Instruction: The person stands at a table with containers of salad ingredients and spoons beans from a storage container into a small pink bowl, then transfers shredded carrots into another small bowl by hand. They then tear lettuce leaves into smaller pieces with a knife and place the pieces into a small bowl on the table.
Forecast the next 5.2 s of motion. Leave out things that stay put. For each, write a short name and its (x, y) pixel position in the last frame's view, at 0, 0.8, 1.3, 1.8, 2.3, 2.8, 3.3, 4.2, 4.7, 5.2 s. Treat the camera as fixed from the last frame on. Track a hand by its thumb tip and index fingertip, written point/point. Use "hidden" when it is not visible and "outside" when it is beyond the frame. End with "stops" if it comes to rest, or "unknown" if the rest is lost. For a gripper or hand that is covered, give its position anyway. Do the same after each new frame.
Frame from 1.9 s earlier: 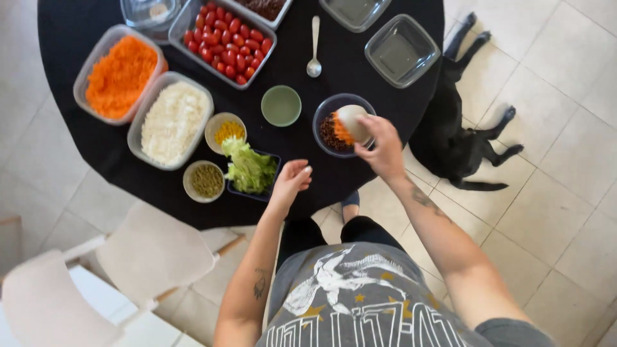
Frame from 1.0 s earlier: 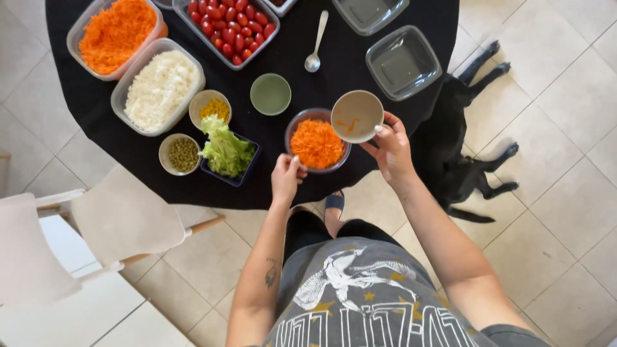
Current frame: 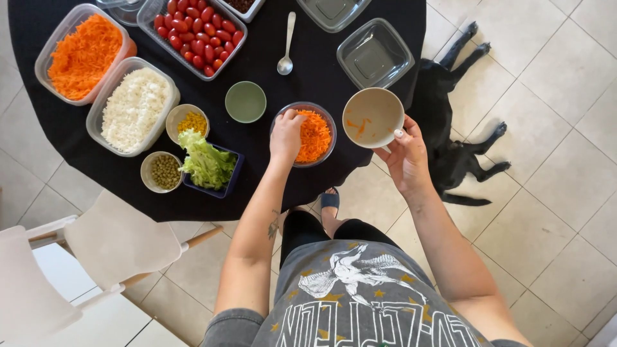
small beige bowl: (373, 118) (368, 117) (336, 126) (302, 129) (307, 127) (301, 125) (315, 118) (256, 128) (241, 143) (268, 143)
portion of shredded carrots: (308, 136) (303, 132) (293, 137) (293, 137) (293, 137) (293, 137) (300, 139) (300, 138) (303, 135) (303, 141)
left hand: (299, 131)/(305, 120) (312, 153)/(313, 149) (315, 149)/(329, 126) (304, 158)/(312, 135) (297, 149)/(296, 138) (318, 154)/(315, 131) (295, 153)/(295, 147) (271, 148)/(237, 127) (252, 159)/(218, 143) (276, 156)/(245, 136)
right hand: (397, 133)/(399, 117) (390, 132)/(392, 117) (354, 135)/(359, 114) (313, 141)/(319, 110) (322, 135)/(325, 108) (316, 137)/(321, 107) (335, 122)/(335, 102) (311, 139)/(300, 135) (295, 153)/(278, 140) (301, 140)/(291, 136)

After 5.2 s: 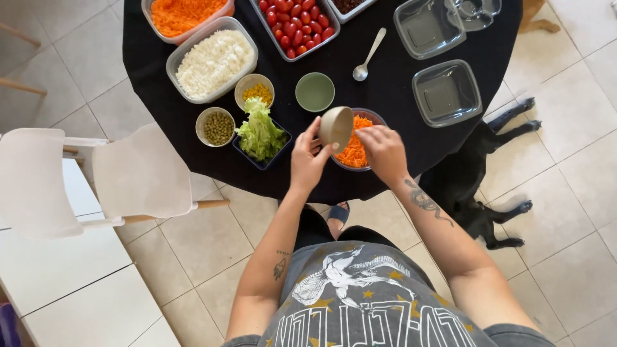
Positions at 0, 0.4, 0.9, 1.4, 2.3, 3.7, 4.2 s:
small beige bowl: (336, 129) (349, 128) (320, 127) (307, 169) (309, 164) stops
handful of lettuce leaves: hidden hidden hidden hidden (256, 129) (251, 118) (243, 127)
left hand: (339, 144)/(318, 116) (351, 151)/(338, 121) (308, 140)/(297, 125) (295, 179)/(291, 173) (254, 129)/(247, 120) (254, 146)/(250, 102) (239, 145)/(245, 119)
right hand: (361, 139)/(355, 132) (372, 153)/(361, 148) (370, 144)/(363, 143) (366, 146)/(364, 142) (263, 143)/(269, 122) (244, 128)/(255, 111) (262, 135)/(259, 119)

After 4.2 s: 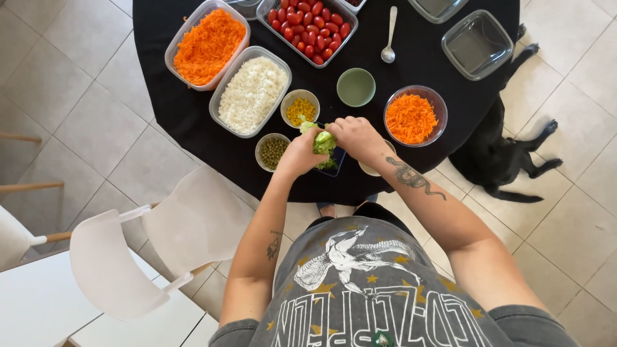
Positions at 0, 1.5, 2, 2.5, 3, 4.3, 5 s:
handful of lettuce leaves: (321, 141) (308, 136) (314, 124) (518, 230) outside outside outside
left hand: (327, 158)/(323, 133) (321, 114)/(312, 116) (327, 105)/(317, 112) (542, 231)/(521, 239) outside outside outside
right hand: (337, 142)/(333, 128) (319, 148)/(319, 131) (325, 140)/(329, 133) (540, 247)/(532, 227) outside outside outside

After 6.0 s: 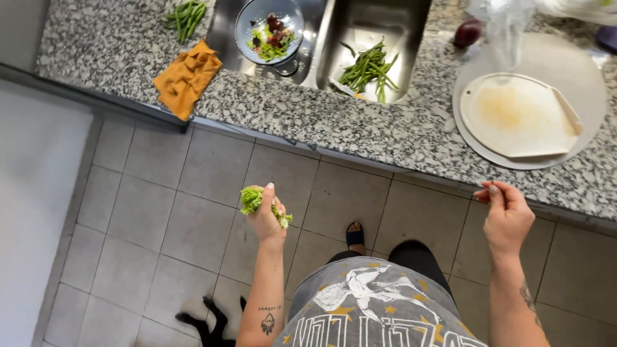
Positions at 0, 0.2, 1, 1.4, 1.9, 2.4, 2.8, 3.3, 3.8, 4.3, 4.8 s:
handful of lettuce leaves: (263, 204) (238, 203) (180, 119) (142, 154) outside outside outside outside outside outside outside
small knife with wooden handle: (349, 92) (349, 92) (345, 87) (351, 43) (140, 278) (227, 342) outside outside outside outside outside
left hand: (270, 186)/(263, 196) (246, 182)/(239, 192) (183, 96)/(178, 105) (145, 129)/(141, 129) outside outside outside outside outside outside outside
right hand: (495, 185)/(485, 183) (445, 153)/(443, 150) (361, 89)/(364, 92) (373, 61)/(380, 64) (161, 256)/(186, 260) (230, 333)/(228, 324) outside outside outside outside outside

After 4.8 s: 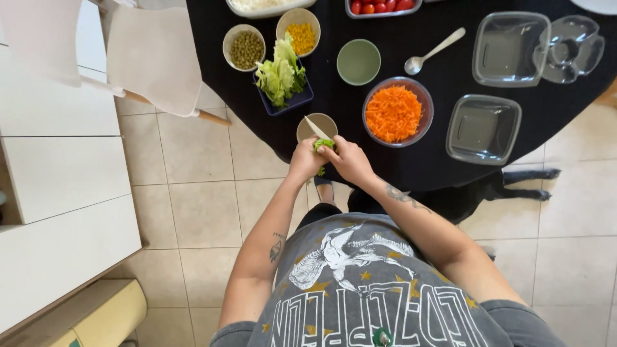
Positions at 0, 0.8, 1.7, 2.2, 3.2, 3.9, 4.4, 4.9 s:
handful of lettuce leaves: (323, 148) (308, 148) (310, 143) (308, 137) (300, 145) (311, 140) (308, 140) (303, 145)
small knife with wooden handle: (323, 135) (315, 135) (309, 132) (302, 134) (311, 136) (306, 132) (302, 136) (307, 137)
left hand: (333, 152)/(328, 144) (311, 149)/(312, 146) (316, 149)/(314, 149) (312, 138)/(310, 138) (310, 152)/(306, 146) (319, 146)/(316, 150) (308, 146)/(304, 154) (310, 155)/(305, 152)
right hand: (320, 150)/(336, 154) (315, 139)/(318, 144) (302, 147)/(321, 150) (307, 137)/(317, 150) (313, 137)/(327, 146) (309, 144)/(321, 150) (307, 137)/(313, 159) (299, 154)/(317, 156)

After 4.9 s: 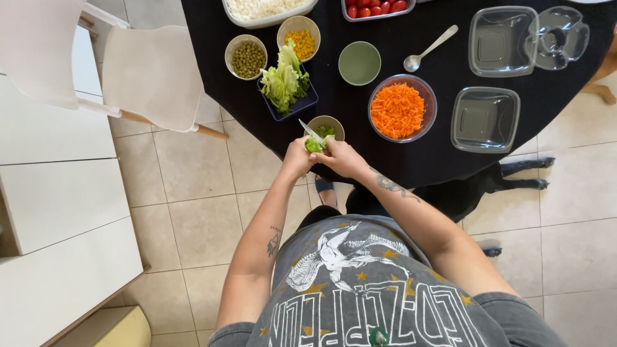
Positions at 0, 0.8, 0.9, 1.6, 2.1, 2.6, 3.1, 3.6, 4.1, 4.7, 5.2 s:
handful of lettuce leaves: (313, 146) (318, 138) (316, 138) (305, 147) (318, 142) (314, 142) (295, 147) (317, 145) (315, 142) (300, 147) (318, 142)
left hand: (321, 155)/(315, 153) (321, 140)/(318, 143) (322, 145)/(317, 144) (319, 151)/(312, 151) (323, 144)/(321, 150) (317, 149)/(314, 150) (311, 144)/(305, 146) (323, 152)/(320, 154) (319, 146)/(316, 155) (316, 151)/(306, 147) (321, 148)/(318, 157)
right hand: (311, 155)/(328, 156) (317, 139)/(325, 155) (318, 138)/(324, 159) (315, 151)/(324, 157) (314, 143)/(327, 153) (321, 134)/(326, 158) (334, 123)/(329, 155) (312, 150)/(330, 156) (317, 140)/(320, 157) (321, 133)/(325, 159) (314, 146)/(327, 155)

